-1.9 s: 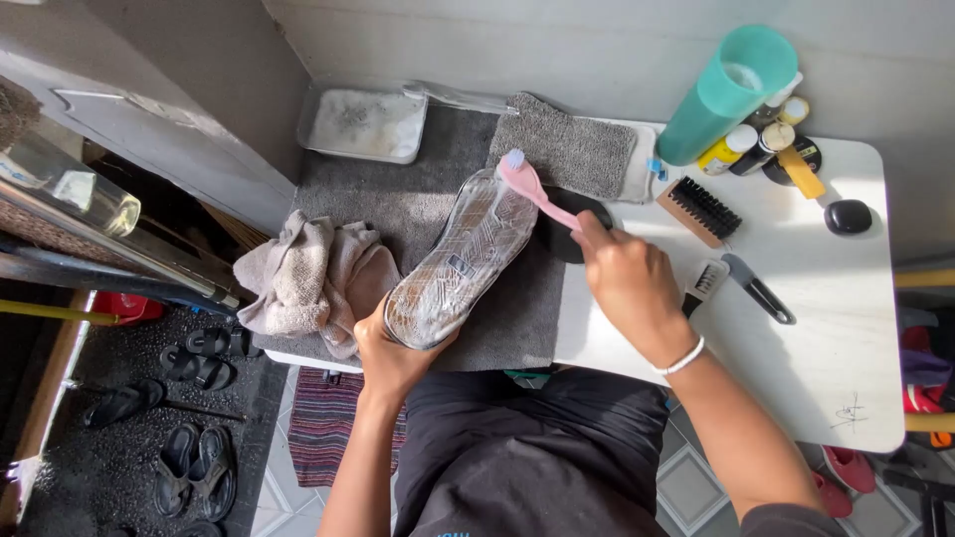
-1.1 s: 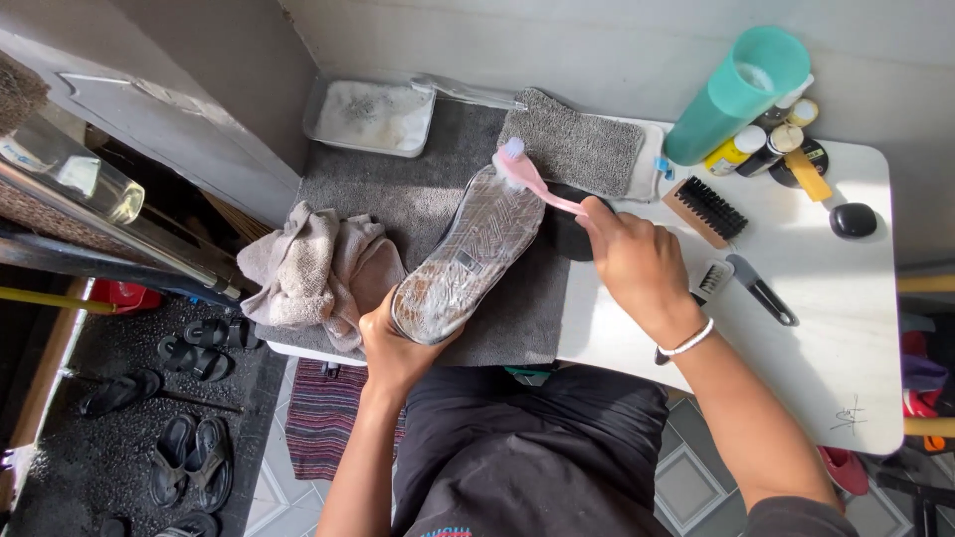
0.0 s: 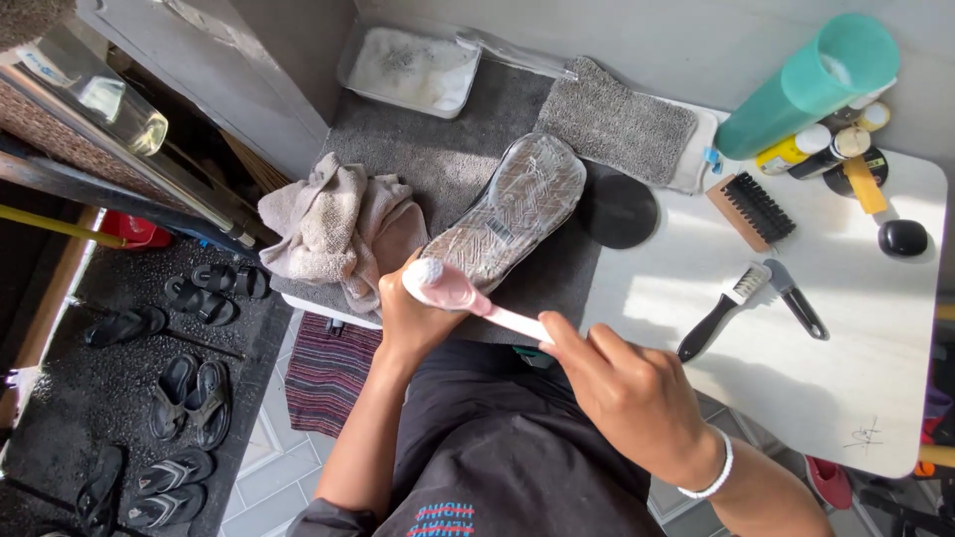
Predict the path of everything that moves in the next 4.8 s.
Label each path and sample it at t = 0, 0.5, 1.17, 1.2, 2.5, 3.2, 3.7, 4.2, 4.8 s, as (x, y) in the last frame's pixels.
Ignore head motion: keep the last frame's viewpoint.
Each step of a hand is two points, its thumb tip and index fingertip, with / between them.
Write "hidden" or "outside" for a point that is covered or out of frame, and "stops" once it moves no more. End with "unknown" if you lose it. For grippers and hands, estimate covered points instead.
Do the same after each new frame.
black shoe with brown sole: (500, 221) (505, 223) (498, 227) (497, 224) (483, 215) (496, 205) (502, 209) (526, 219) (522, 222)
pink long-handled brush: (486, 309) (557, 246) (559, 265) (558, 266) (627, 182) (600, 204) (630, 181) (604, 142) (570, 206)
left hand: (479, 296)/(463, 293) (491, 287)/(454, 260) (489, 283)/(452, 258) (488, 283)/(451, 258) (474, 267)/(438, 240) (515, 270)/(469, 250) (494, 281)/(453, 264) (499, 292)/(478, 255) (503, 288)/(478, 249)
right hand: (544, 347)/(543, 321) (610, 281)/(603, 263) (611, 300)/(613, 279) (604, 311)/(604, 288) (658, 231)/(658, 220) (622, 271)/(618, 253) (668, 244)/(661, 229) (641, 175)/(626, 187) (626, 255)/(610, 231)

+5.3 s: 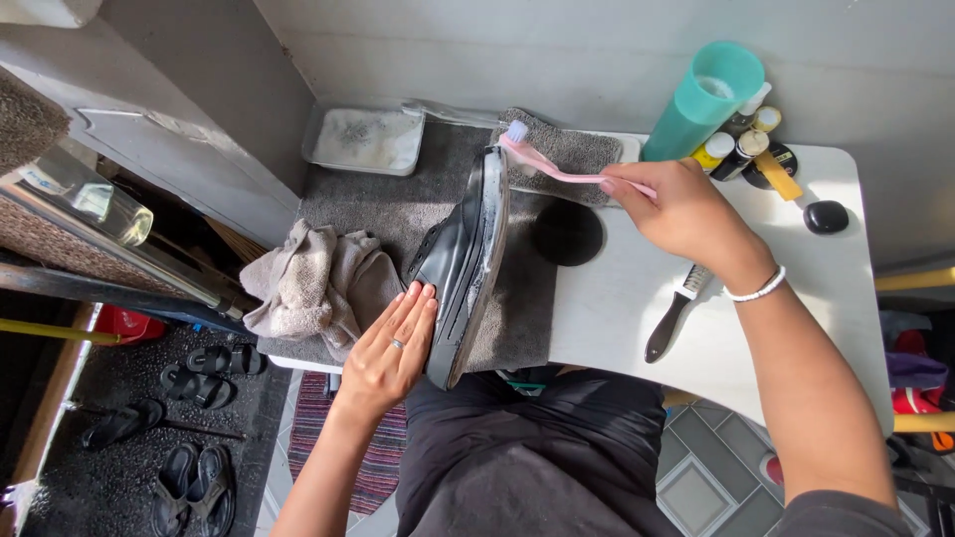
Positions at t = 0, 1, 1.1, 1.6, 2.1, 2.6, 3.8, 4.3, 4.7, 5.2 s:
black shoe with brown sole: (464, 265) (473, 271) (474, 273) (480, 268) (481, 256) (479, 225) (457, 244) (455, 240) (454, 247) (458, 252)
pink long-handled brush: (564, 175) (580, 185) (583, 188) (592, 206) (579, 237) (540, 293) (539, 217) (523, 250) (541, 224) (520, 203)
left hand: (422, 330)/(439, 305) (425, 329)/(439, 306) (423, 332)/(440, 305) (425, 321)/(443, 295) (423, 309)/(451, 277) (440, 285)/(443, 253) (442, 305)/(419, 280) (440, 297)/(419, 285) (431, 304)/(416, 287) (440, 311)/(422, 292)
right hand: (614, 187)/(598, 178) (652, 196)/(634, 199) (650, 203)/(638, 192) (662, 221)/(661, 227) (648, 253)/(643, 255) (597, 316)/(584, 295) (574, 252)/(571, 242) (560, 292)/(558, 272) (583, 262)/(576, 246) (555, 233)/(551, 228)

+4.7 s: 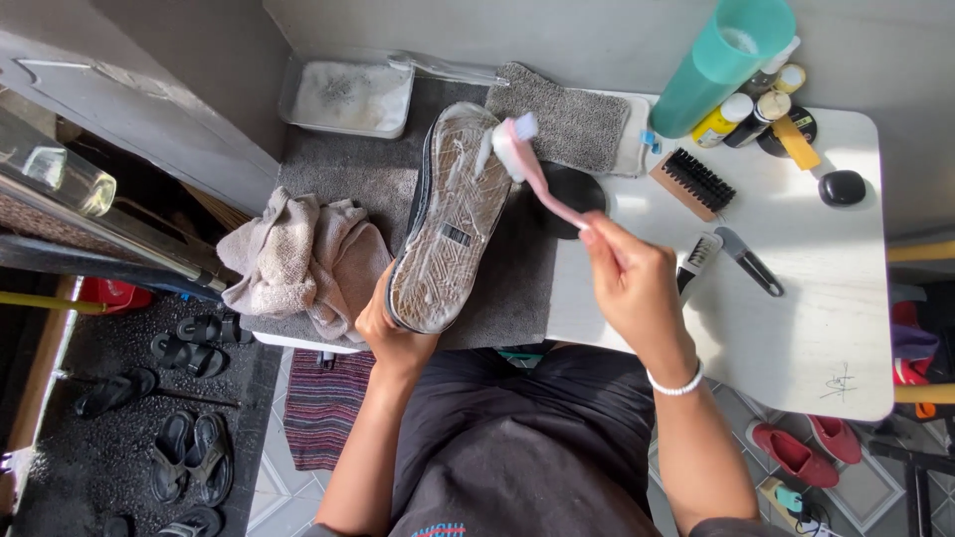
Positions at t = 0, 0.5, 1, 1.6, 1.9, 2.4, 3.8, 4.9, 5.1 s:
black shoe with brown sole: (449, 219) (454, 225) (448, 218) (437, 218) (429, 221) (328, 240) (341, 246) (454, 272) (454, 268)
pink long-handled brush: (545, 195) (521, 172) (493, 224) (519, 164) (508, 197) (416, 116) (447, 95) (532, 164) (522, 227)
left hand: (425, 280)/(409, 262) (435, 288)/(415, 268) (427, 282)/(412, 262) (416, 285)/(397, 260) (404, 284)/(386, 263) (342, 299)/(320, 307) (329, 311)/(309, 303) (433, 327)/(405, 304) (442, 324)/(409, 298)
right hand: (589, 238)/(581, 220) (559, 206)/(554, 200) (535, 268)/(529, 249) (558, 197)/(555, 185) (546, 238)/(539, 227) (456, 147)/(452, 136) (494, 111)/(484, 110) (579, 179)/(563, 168) (564, 252)/(547, 237)

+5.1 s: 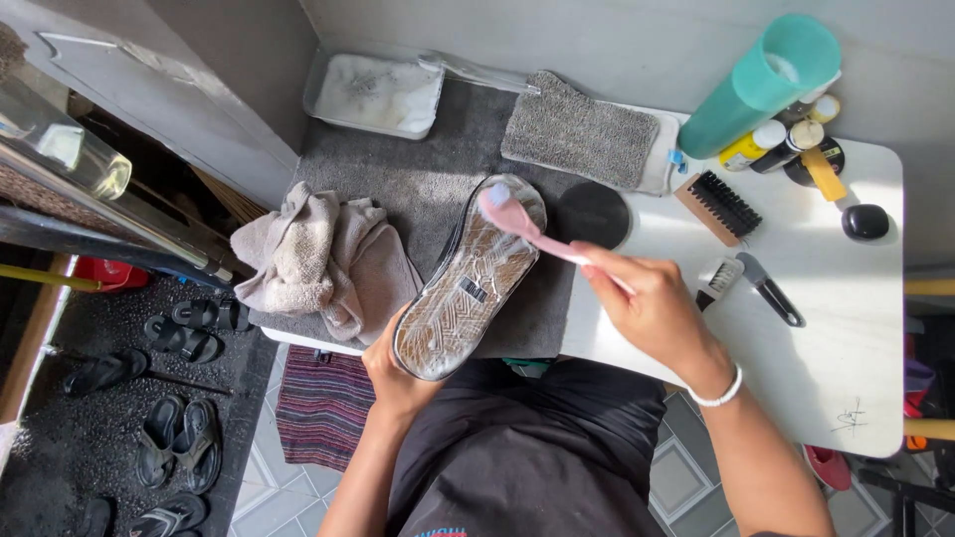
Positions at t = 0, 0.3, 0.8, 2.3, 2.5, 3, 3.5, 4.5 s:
black shoe with brown sole: (469, 277) (464, 271) (435, 255) (448, 241) (461, 249) (470, 245) (475, 240) (489, 240)
pink long-handled brush: (543, 242) (553, 237) (570, 199) (560, 224) (577, 182) (533, 239) (554, 195) (526, 181)
left hand: (453, 334)/(421, 305) (458, 336)/(414, 299) (398, 301)/(372, 282) (463, 308)/(409, 302) (456, 311)/(410, 299) (452, 307)/(429, 289) (451, 309)/(437, 281) (463, 322)/(467, 287)
right hand: (585, 270)/(568, 253) (601, 259)/(587, 244) (608, 238)/(596, 221) (601, 279)/(590, 253) (623, 220)/(610, 204) (576, 285)/(563, 259) (595, 240)/(582, 224) (561, 221)/(546, 207)

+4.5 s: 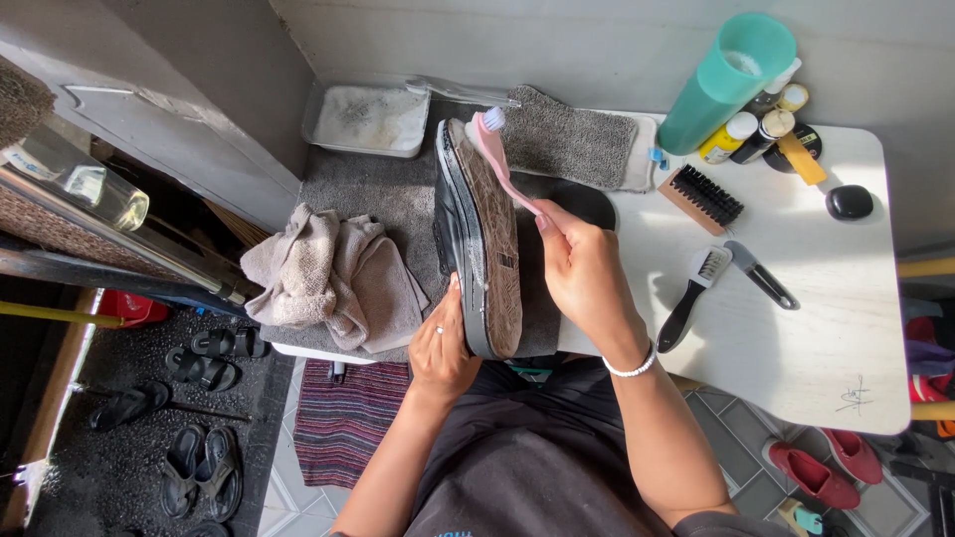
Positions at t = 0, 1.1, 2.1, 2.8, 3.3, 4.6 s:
pink long-handled brush: (509, 183) (540, 173) (566, 182) (537, 228) (515, 275) (530, 264)
left hand: (459, 321)/(461, 287) (477, 317)/(453, 286) (451, 308)/(423, 277) stops
right hand: (544, 218)/(531, 207) (576, 202)/(564, 192) (608, 214)/(594, 198) (577, 265)/(565, 247) (564, 322)/(551, 294) (573, 312)/(563, 284)

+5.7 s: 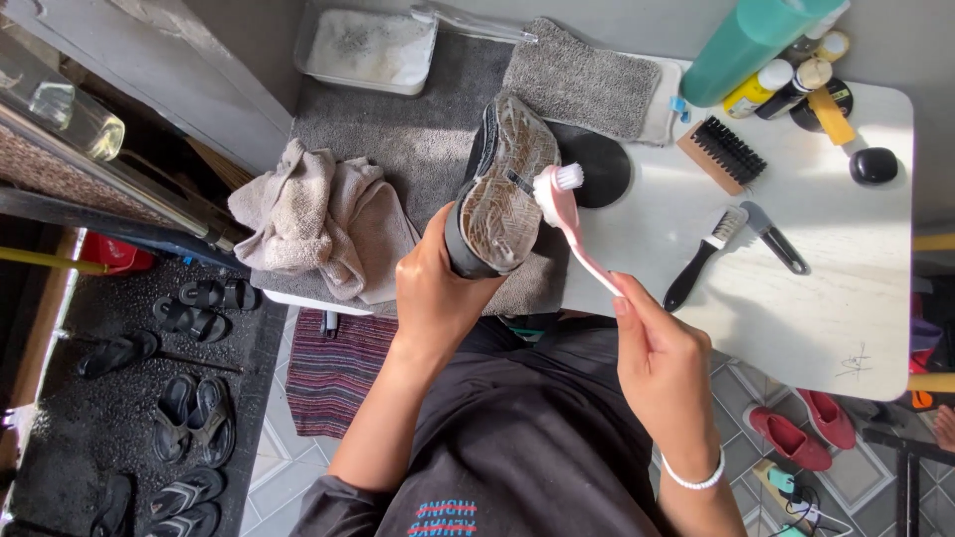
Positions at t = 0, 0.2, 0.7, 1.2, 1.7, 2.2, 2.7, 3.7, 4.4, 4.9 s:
black shoe with brown sole: (501, 185) (520, 183) (564, 172) (508, 197) (468, 199) (469, 200) (471, 200) (468, 204) (461, 194) (460, 193)
pink long-handled brush: (576, 243) (587, 257) (638, 285) (611, 151) (453, 33) (471, 42) (486, 49) (548, 127) (513, 191) (522, 207)
left hand: (508, 264)/(458, 206) (529, 256)/(470, 182) (576, 231)/(523, 149) (508, 273)/(460, 208) (468, 268)/(423, 239) (468, 268)/(423, 232) (468, 270)/(423, 229) (471, 273)/(420, 239) (466, 258)/(420, 240) (471, 262)/(418, 241)
right hand: (620, 308)/(616, 278) (625, 328)/(621, 292) (666, 364)/(641, 322) (668, 233)/(647, 198) (492, 55)/(475, 41) (511, 71)/(496, 52) (528, 72)/(513, 59) (594, 146)/(582, 128) (575, 197)/(562, 187) (585, 230)/(564, 211)

